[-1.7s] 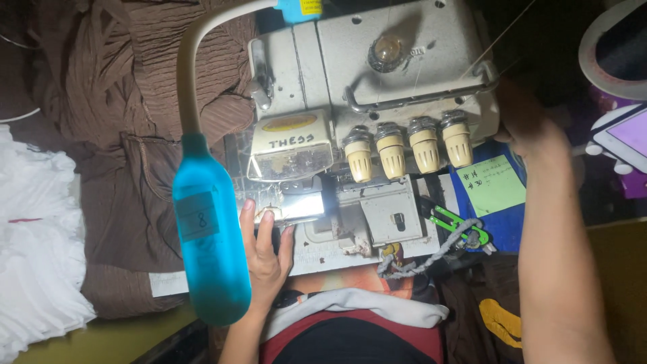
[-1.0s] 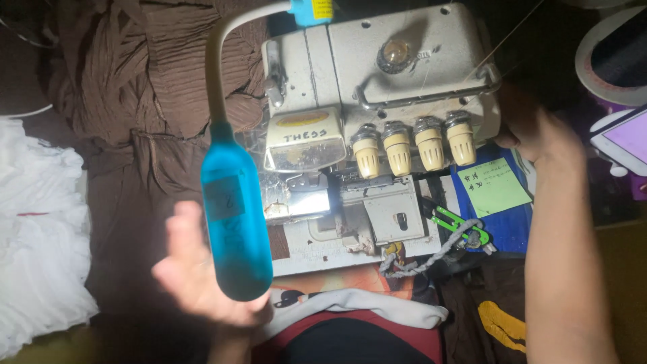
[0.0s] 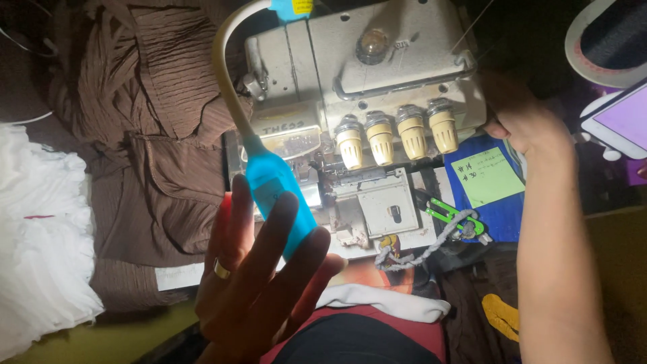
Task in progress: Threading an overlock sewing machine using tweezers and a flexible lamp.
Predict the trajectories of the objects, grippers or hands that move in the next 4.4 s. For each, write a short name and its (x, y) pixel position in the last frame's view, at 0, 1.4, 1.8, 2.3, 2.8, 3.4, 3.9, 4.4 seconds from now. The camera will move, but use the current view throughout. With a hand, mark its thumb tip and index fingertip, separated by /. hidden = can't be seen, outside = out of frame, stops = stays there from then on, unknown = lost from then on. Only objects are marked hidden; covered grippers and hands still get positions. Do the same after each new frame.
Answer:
blue gooseneck lamp: (278, 202) (233, 195) (235, 202) stops
long metal tweezers: hidden hidden hidden hidden (444, 245) (363, 204) (377, 214) (381, 215)
left hand: (337, 257)/(315, 234) (280, 268)/(267, 236) (262, 292)/(113, 245) (273, 224)/(272, 212) (304, 215)/(293, 187) (253, 235)/(252, 230) (252, 234)/(249, 230) (257, 236)/(238, 222)
right hand: (474, 80)/(482, 104) (473, 78)/(468, 98) (477, 71)/(474, 92) (490, 88)/(506, 110) (471, 253)/(431, 239) (341, 193)/(341, 189) (350, 198)/(347, 199) (357, 199)/(357, 200)

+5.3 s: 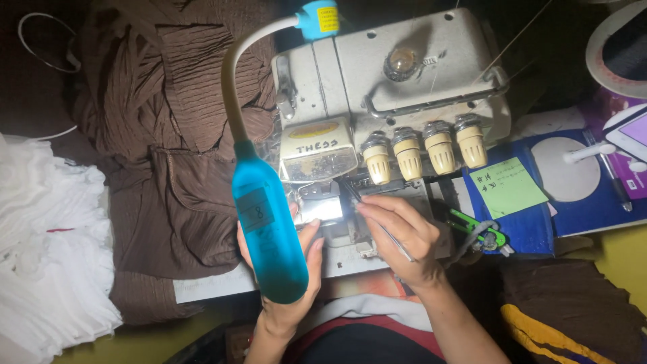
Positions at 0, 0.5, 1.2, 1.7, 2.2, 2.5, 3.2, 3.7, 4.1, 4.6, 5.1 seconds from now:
long metal tweezers: (380, 224) (397, 216) (427, 224) (396, 213) (417, 211) (439, 229) (358, 220) (408, 308) (406, 291) (444, 320) (471, 287)
thin sewing thread: hidden hidden hidden hidden hidden hidden hidden hidden hidden (409, 300) (374, 284)
left hand: (318, 240)/(316, 223) (329, 239)/(330, 224) (374, 231)/(347, 245) (346, 251)/(342, 250) (361, 217)/(354, 198) (345, 232)/(348, 223) (292, 265)/(298, 268) (350, 262)/(360, 245) (383, 342)/(395, 324) (375, 289)/(398, 264) (373, 303)/(376, 303)
right hand: (366, 212)/(359, 208) (374, 209)/(375, 206) (404, 219)/(410, 218) (374, 203)/(377, 202) (402, 214)/(409, 208) (421, 225)/(406, 222) (362, 194)/(355, 193) (377, 278)/(380, 280) (392, 247)/(367, 262) (417, 322)/(405, 325) (477, 287)/(446, 258)

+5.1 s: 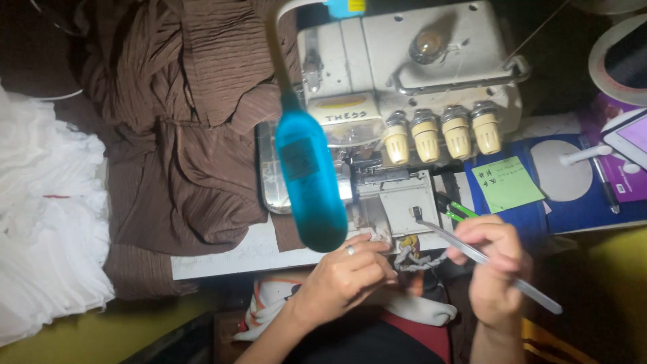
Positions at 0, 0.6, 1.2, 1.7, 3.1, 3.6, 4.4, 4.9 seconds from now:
long metal tweezers: (487, 264) (390, 201) (398, 194) (391, 195) (377, 205) (379, 194) (413, 209) (535, 133)
thin sewing thread: (389, 261) (375, 310) (388, 316) (388, 315) (361, 264) (358, 260) (364, 260) (369, 267)
left hand: (388, 279)/(389, 280) (363, 287)/(366, 297) (371, 291)/(371, 297) (369, 291)/(370, 296) (371, 302)/(376, 308) (370, 305)/(379, 310) (378, 311)/(386, 313) (387, 318)/(392, 322)
right hand: (496, 261)/(460, 239) (373, 181)/(371, 178) (374, 182)/(376, 180) (369, 182)/(371, 181) (359, 185)/(362, 186) (361, 178)/(365, 180) (397, 200)/(401, 199) (537, 130)/(525, 119)

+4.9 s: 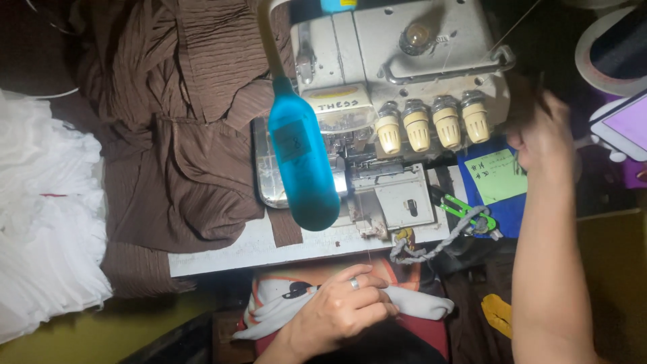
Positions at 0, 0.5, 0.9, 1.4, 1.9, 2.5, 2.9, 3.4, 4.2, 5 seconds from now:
long metal tweezers: (530, 123) (485, 194) (438, 267) (420, 217) (436, 204) (430, 221) (439, 225) (498, 242) (476, 236) (476, 240)
thin sewing thread: (369, 257) (365, 272) (394, 271) (407, 238) (393, 224) (385, 220) (386, 222) (386, 212) (392, 196) (403, 195)
left hand: (388, 306)/(393, 310) (402, 340)/(420, 335) (391, 276)/(407, 247) (390, 245)/(400, 246) (381, 218)/(378, 211) (372, 221)/(383, 194) (379, 222)/(378, 220) (379, 211)/(384, 212) (383, 203)/(390, 203) (397, 201)/(402, 199)
right hand: (531, 120)/(520, 110) (437, 215)/(417, 232) (397, 277)/(395, 277) (387, 217)/(385, 222) (418, 190)/(391, 224) (391, 218)/(387, 228) (391, 227)/(390, 223) (561, 232)/(468, 224) (444, 227)/(455, 221) (449, 228)/(464, 226)

